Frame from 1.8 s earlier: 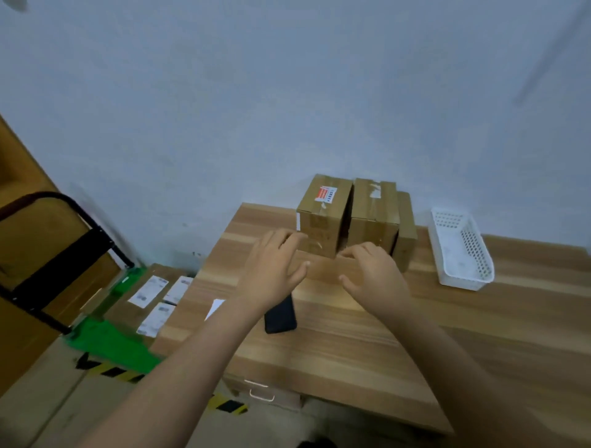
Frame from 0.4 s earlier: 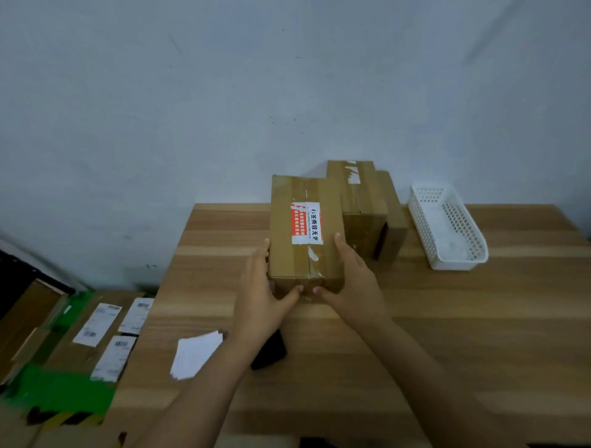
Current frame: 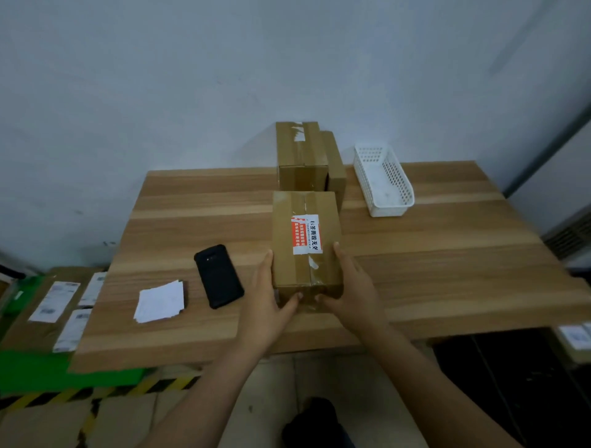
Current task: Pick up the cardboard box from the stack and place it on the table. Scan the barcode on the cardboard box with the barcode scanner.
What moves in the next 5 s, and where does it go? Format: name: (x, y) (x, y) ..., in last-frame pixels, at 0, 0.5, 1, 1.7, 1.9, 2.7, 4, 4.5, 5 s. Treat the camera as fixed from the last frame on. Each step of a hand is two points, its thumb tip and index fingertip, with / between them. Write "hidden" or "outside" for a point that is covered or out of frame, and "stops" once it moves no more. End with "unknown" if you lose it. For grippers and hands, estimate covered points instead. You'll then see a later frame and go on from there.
cardboard box with red-and-white sticker: (307, 246) (355, 237) (367, 248) (370, 252) (366, 255) (342, 253) stops
black handheld barcode scanner: (219, 275) (219, 275) (219, 275) (219, 275) (219, 275) (219, 275) (214, 272) (231, 203) (345, 173)
left hand: (301, 293)/(272, 248) (357, 284)/(344, 239) (371, 291)/(331, 247) (365, 286)/(346, 261) (371, 291)/(339, 271) (323, 244)/(305, 223) (165, 275)/(165, 274) (196, 208)/(197, 192) (307, 194)/(303, 178)
right hand: (315, 297)/(338, 240) (355, 290)/(366, 233) (392, 295)/(405, 240) (412, 261)/(412, 237) (403, 230)/(401, 211) (392, 275)/(396, 250) (197, 283)/(230, 262) (221, 220)/(249, 195) (347, 197)/(354, 165)

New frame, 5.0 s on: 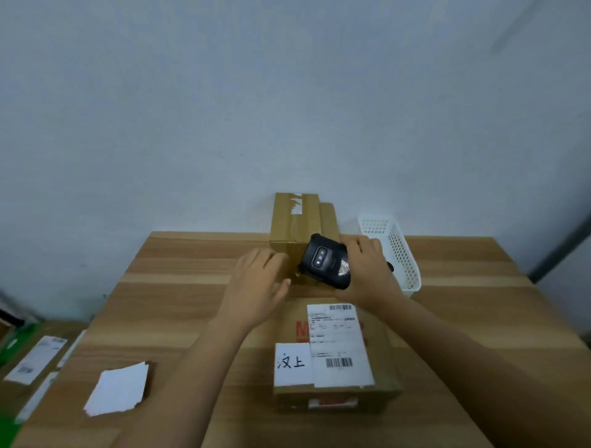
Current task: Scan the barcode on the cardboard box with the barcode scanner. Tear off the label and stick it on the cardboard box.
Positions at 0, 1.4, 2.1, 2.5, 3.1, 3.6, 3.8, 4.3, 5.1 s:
black handheld barcode scanner: (331, 261) (383, 256) (297, 285) (198, 321) (190, 343) (199, 346) stops
white square label: hidden hidden hidden hidden (122, 388) (123, 384) (131, 366) (110, 197) (82, 52)
left hand: (286, 282)/(284, 263) (313, 324)/(311, 300) (255, 323)/(250, 299) (145, 357)/(140, 342) (111, 394)/(114, 376) (112, 394)/(115, 375) (109, 384)/(113, 368) (111, 205)/(117, 217) (84, 43)/(102, 55)
right hand: (333, 287)/(342, 250) (377, 261)/(358, 259) (306, 310)/(296, 261) (192, 338)/(215, 309) (174, 354)/(207, 329) (139, 368)/(144, 373) (142, 354)/(146, 361) (131, 199)/(138, 216) (116, 43)/(128, 58)

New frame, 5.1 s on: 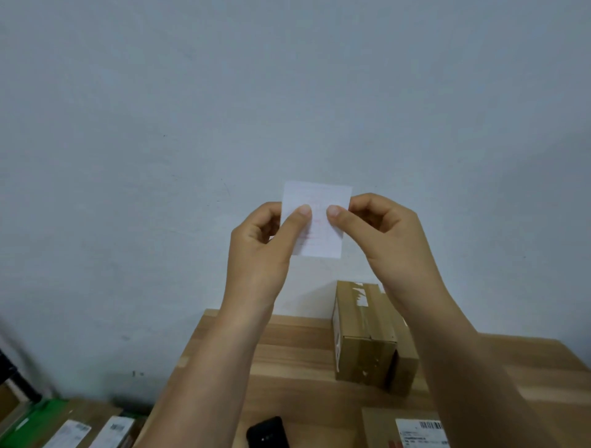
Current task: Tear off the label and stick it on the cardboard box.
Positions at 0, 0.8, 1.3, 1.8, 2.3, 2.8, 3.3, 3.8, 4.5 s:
white square label: (316, 219) (302, 241) (299, 275) (285, 335) (291, 340) (290, 343) (294, 352) (291, 354) (348, 365)
left hand: (304, 206)/(309, 211) (300, 226)/(303, 233) (290, 271)/(296, 276) (284, 319)/(286, 323) (297, 322)/(298, 321) (300, 319)/(300, 327) (306, 328)/(302, 335) (305, 332)/(300, 339) (356, 346)/(362, 346)
right hand: (332, 209)/(333, 216) (326, 240)/(327, 250) (317, 284)/(319, 283) (301, 338)/(301, 341) (309, 320)/(308, 320) (320, 321)/(314, 327) (323, 331)/(319, 338) (321, 333)/(319, 341) (358, 346)/(354, 351)

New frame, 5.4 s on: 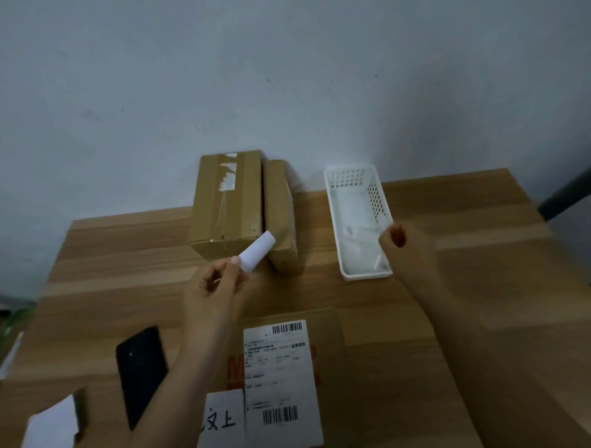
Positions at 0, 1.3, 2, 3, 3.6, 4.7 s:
cardboard box with red-and-white sticker: (279, 383) (279, 383) (279, 383) (279, 383) (279, 383) (305, 372)
white square label: (257, 251) (219, 447) outside (333, 435) (337, 426) outside
left hand: (235, 260)/(244, 262) outside/(155, 445) outside (309, 432)/(299, 434) (331, 443)/(320, 392) outside/(237, 407)
right hand: (384, 235)/(384, 240) (237, 422)/(241, 423) outside (350, 410)/(361, 419) (345, 439)/(339, 394) outside/(377, 421)

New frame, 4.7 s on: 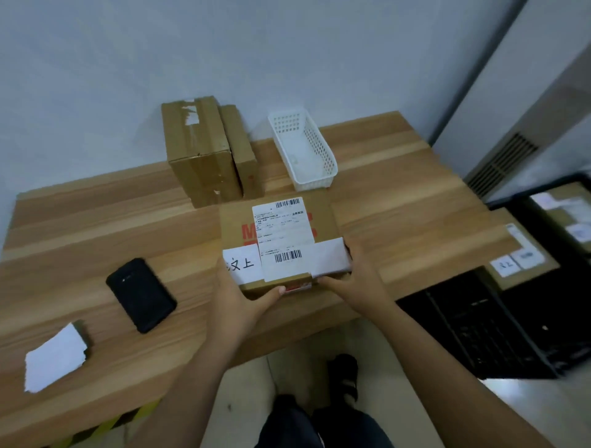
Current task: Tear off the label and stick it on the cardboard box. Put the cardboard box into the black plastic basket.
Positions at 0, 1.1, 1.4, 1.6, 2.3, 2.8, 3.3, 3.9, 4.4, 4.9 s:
cardboard box with red-and-white sticker: (283, 242) outside outside outside outside outside (587, 302) (531, 320) (532, 321) outside
white square label: (330, 257) outside outside outside outside outside outside (569, 326) (569, 329) outside
left hand: (284, 289)/(239, 254) outside outside outside outside outside/(584, 325) outside/(565, 314) (546, 347)/(509, 324) (541, 345)/(514, 333) outside
right hand: (314, 279)/(336, 240) outside outside outside outside outside outside (570, 334)/(550, 301) (570, 335)/(549, 314) outside

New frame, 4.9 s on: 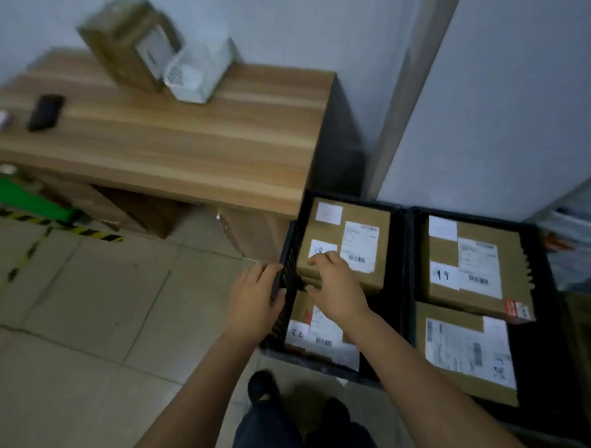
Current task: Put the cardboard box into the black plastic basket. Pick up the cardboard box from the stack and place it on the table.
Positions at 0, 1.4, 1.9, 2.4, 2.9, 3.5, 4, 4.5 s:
cardboard box with torn white tape patch: (125, 44) (125, 44) (125, 44) (128, 39) (117, 42) (78, 81) (78, 92) (67, 87)
left hand: (281, 293)/(281, 270) outside (37, 6)/outside (89, 37)/(88, 9) (78, 41)/(73, 12) (32, 85)/(21, 52) (27, 100)/(24, 68) (10, 100)/outside
right hand: (308, 285)/(307, 263) outside (67, 7)/outside (102, 39)/(115, 14) (90, 44)/(100, 17) (45, 89)/(56, 56) (42, 101)/(58, 65) (28, 109)/(68, 75)

